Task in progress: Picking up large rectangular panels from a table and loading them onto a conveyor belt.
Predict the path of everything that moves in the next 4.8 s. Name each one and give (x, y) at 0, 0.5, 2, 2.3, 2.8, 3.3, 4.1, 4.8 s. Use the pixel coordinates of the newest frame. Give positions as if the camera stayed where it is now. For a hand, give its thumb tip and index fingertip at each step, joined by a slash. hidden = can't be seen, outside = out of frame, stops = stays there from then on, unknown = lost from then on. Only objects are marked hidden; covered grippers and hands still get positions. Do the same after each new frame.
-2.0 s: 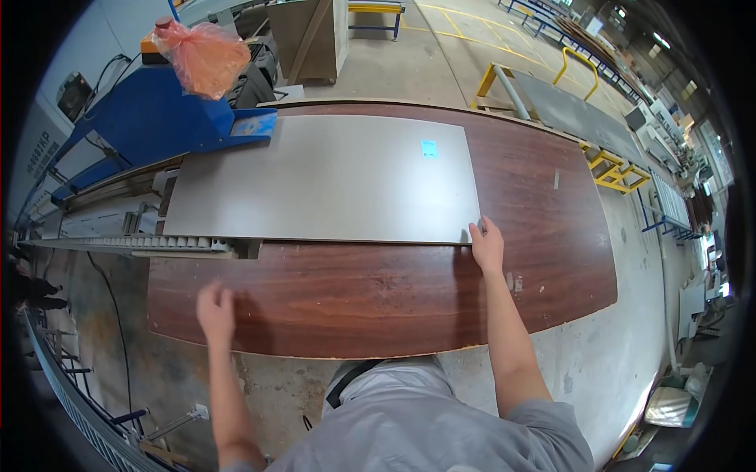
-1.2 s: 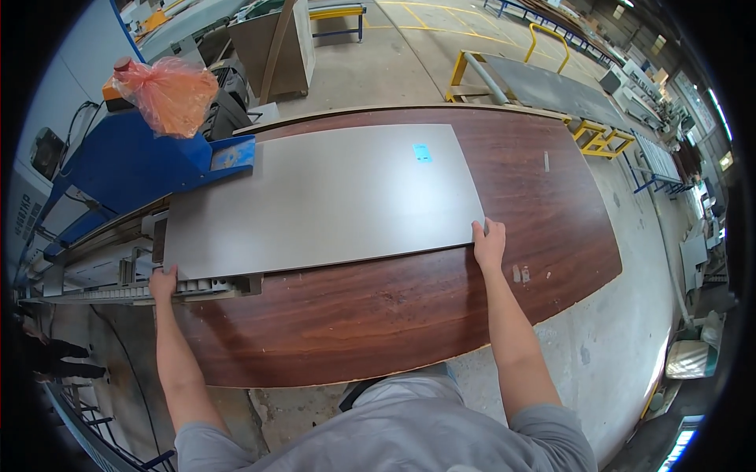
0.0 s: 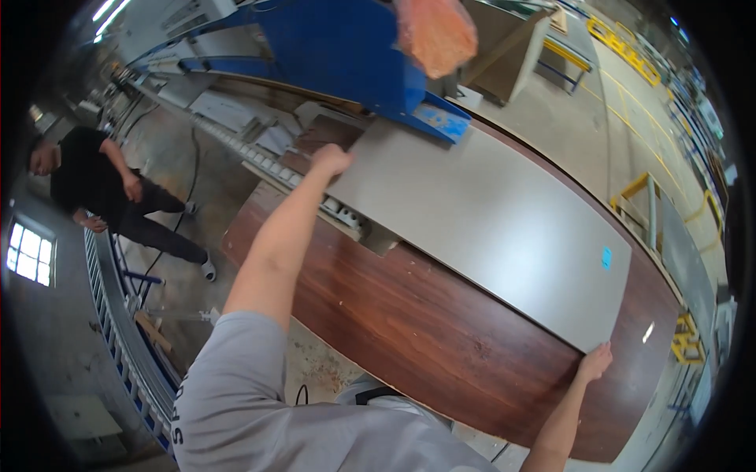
large gray panel with blue sticker: (502, 224) (508, 224) (461, 359) (448, 412) outside outside hidden outside
left hand: (354, 157)/(339, 160) (373, 161)/(359, 165) (317, 389)/(312, 396) (327, 458)/(330, 461) outside outside outside outside
right hand: (602, 346)/(606, 343) (611, 345)/(615, 343) (620, 297)/(626, 299) (617, 279)/(613, 288) (587, 307)/(580, 300) (469, 434)/(451, 406) outside/(164, 462) outside

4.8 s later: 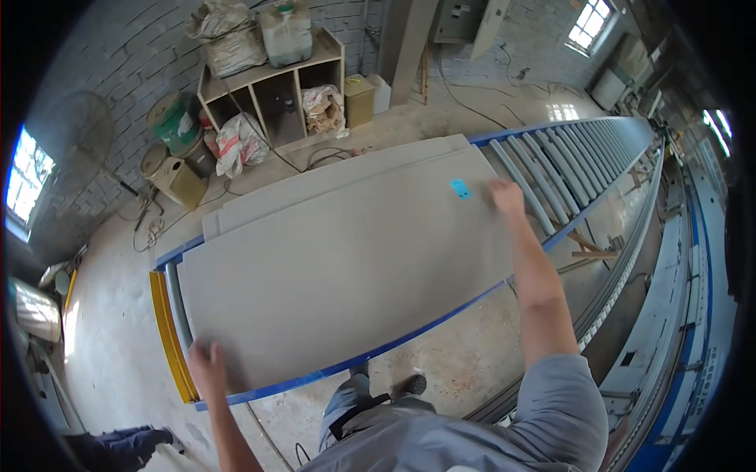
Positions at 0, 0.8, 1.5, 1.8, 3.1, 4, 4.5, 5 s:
large gray panel with blue sticker: (348, 283) (510, 352) stops
left hand: (217, 346)/(199, 340) (423, 344)/(436, 318) outside outside outside outside outside outside
right hand: (487, 186)/(491, 185) (427, 415)/(427, 402) (273, 466)/(272, 459) (267, 334)/(270, 320) (326, 461)/(327, 454) (324, 459)/(325, 453) outside outside

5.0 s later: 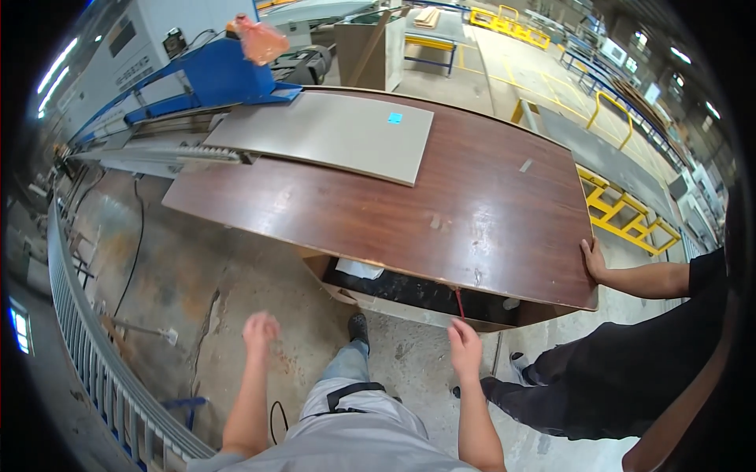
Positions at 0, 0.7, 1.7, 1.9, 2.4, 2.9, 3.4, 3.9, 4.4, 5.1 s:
large gray panel with blue sticker: (321, 132) (340, 123) (383, 120) (387, 134) (359, 197) (336, 208) (323, 216) (342, 249) (363, 276) (343, 282)
left hand: (264, 318)/(268, 316) (254, 154)/(262, 153) (292, 176)/(287, 169) (301, 194)/(289, 188) (315, 276)/(316, 278) (199, 258)/(198, 270) (193, 265)/(197, 289) (174, 321)/(183, 339) (189, 366)/(201, 379) (216, 356)/(227, 376)
right hand: (451, 330)/(453, 321) (401, 202)/(422, 180) (418, 188)/(430, 184) (435, 193)/(446, 193) (495, 246)/(504, 243) (495, 225)/(506, 217) (500, 211)/(510, 222) (492, 205)/(506, 210) (490, 203)/(505, 210) (495, 197)/(505, 207)

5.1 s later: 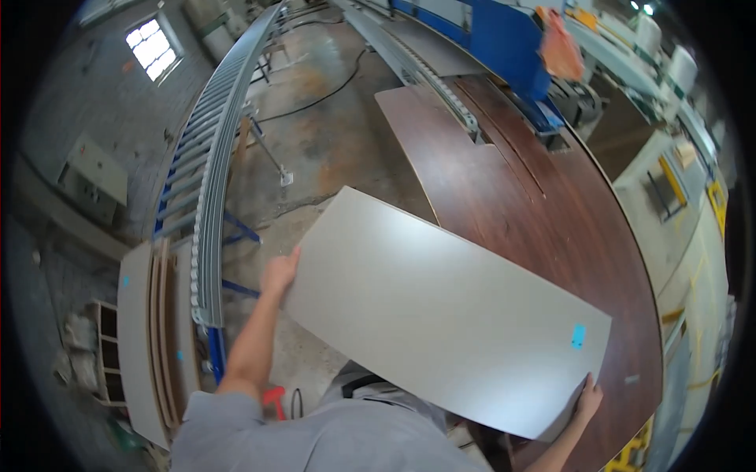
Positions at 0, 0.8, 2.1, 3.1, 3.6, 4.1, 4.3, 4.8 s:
large gray panel with blue sticker: (443, 313) (247, 336) (150, 357) (141, 367) stops
left hand: (298, 248)/(289, 265) (164, 421)/(177, 429) (172, 446)/(166, 453) (349, 367)/(349, 358) (305, 375)/(305, 373) (304, 380)/(304, 380) (299, 373)/(299, 370) (260, 418)/(263, 418)
right hand: (591, 373)/(587, 386) (399, 198)/(421, 210) (115, 271)/(118, 266) (507, 336)/(530, 322) (481, 343)/(507, 317) (481, 337)/(505, 314) (486, 336)/(510, 313) (375, 328)/(385, 303)

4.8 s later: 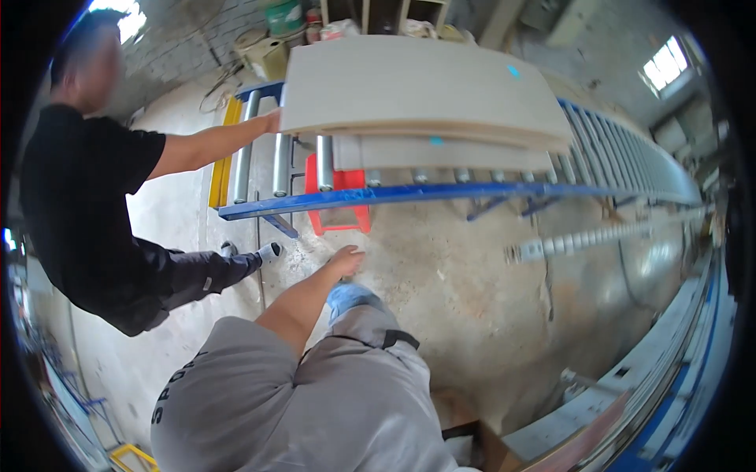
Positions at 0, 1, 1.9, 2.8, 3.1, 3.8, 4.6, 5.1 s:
left hand: (362, 254)/(357, 248) (316, 190)/(320, 182) (329, 127)/(333, 109) (343, 140)/(348, 129) (352, 205)/(353, 206) (356, 255)/(361, 253) outside outside/(551, 470)
right hand: (474, 424)/(496, 438) (387, 105)/(397, 91) (374, 104)/(396, 88) (389, 117)/(402, 96) (379, 122)/(401, 102) (409, 441)/(413, 439) outside outside

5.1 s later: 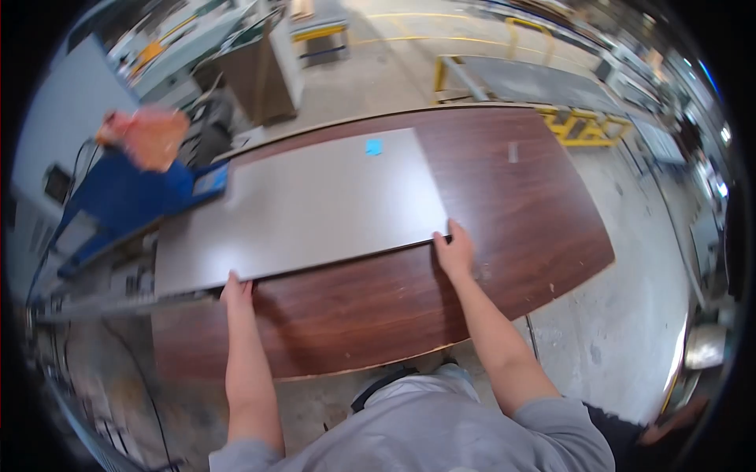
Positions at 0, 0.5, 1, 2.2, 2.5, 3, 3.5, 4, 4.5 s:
large gray panel with blue sticker: (301, 212) (361, 257) (451, 322) (434, 366) outside outside outside outside outside
left hand: (231, 271)/(235, 272) (254, 337)/(253, 337) (352, 358)/(358, 355) (244, 432)/(249, 443) outside outside outside outside outside
right hand: (438, 234)/(451, 222) (495, 265)/(502, 258) (550, 311)/(552, 313) (572, 255)/(571, 254) (496, 242)/(493, 228) (303, 471)/(308, 452) outside outside outside

